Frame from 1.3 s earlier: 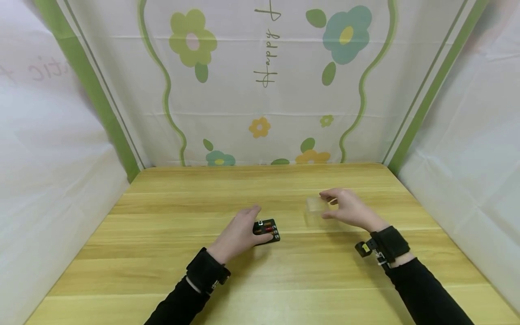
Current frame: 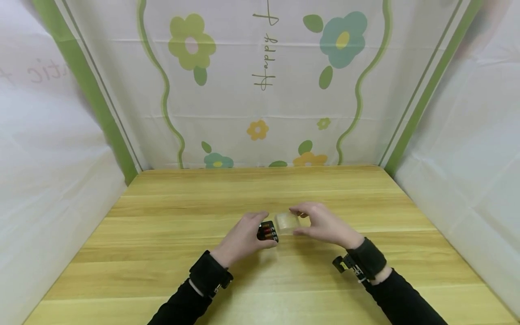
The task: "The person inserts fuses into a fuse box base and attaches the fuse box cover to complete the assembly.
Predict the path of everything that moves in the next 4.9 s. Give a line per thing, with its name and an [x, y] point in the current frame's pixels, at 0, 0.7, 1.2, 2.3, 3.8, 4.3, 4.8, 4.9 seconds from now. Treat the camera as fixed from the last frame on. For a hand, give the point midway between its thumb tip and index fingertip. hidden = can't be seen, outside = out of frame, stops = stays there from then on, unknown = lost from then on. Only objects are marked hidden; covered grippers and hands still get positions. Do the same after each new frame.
clear plastic fuse box cover: [288, 222] [276, 225] [275, 225] [263, 228] [261, 232] stops
left hand: [272, 230] [269, 230] [269, 230] [258, 235] [256, 240] stops
right hand: [291, 224] [280, 227] [279, 227] [267, 230] [265, 234] [264, 236] stops

